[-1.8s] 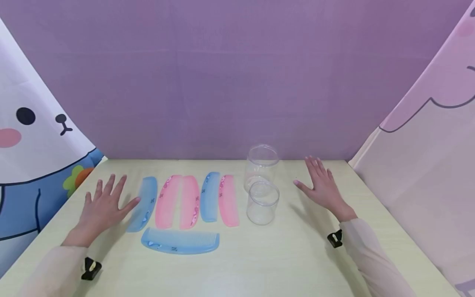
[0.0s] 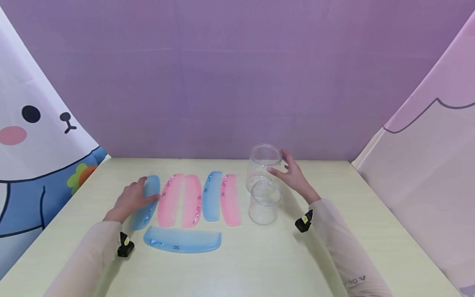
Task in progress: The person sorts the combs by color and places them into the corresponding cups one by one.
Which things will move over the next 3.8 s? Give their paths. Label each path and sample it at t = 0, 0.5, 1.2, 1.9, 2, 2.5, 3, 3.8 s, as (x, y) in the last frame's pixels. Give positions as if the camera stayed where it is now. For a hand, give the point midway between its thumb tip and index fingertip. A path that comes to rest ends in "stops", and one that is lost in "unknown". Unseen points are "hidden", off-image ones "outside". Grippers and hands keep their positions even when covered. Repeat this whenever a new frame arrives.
blue plastic comb: (148, 203) (148, 203) (147, 203) (145, 202) (145, 201) (144, 194) (155, 179) (192, 164)
left hand: (150, 188) (150, 188) (149, 188) (142, 184) (141, 183) (137, 174) (147, 161) (185, 151)

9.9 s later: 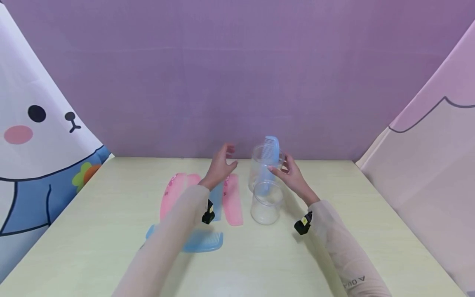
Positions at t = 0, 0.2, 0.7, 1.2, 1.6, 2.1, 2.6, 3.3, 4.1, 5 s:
blue plastic comb: (216, 198) (216, 198) (216, 198) (216, 198) (214, 197) (213, 197) (213, 197) (213, 196) (214, 184) (221, 158)
left hand: (235, 154) (228, 158) (220, 170) (219, 177) (219, 178) (217, 178) (217, 179) (216, 178) (211, 162) (217, 138)

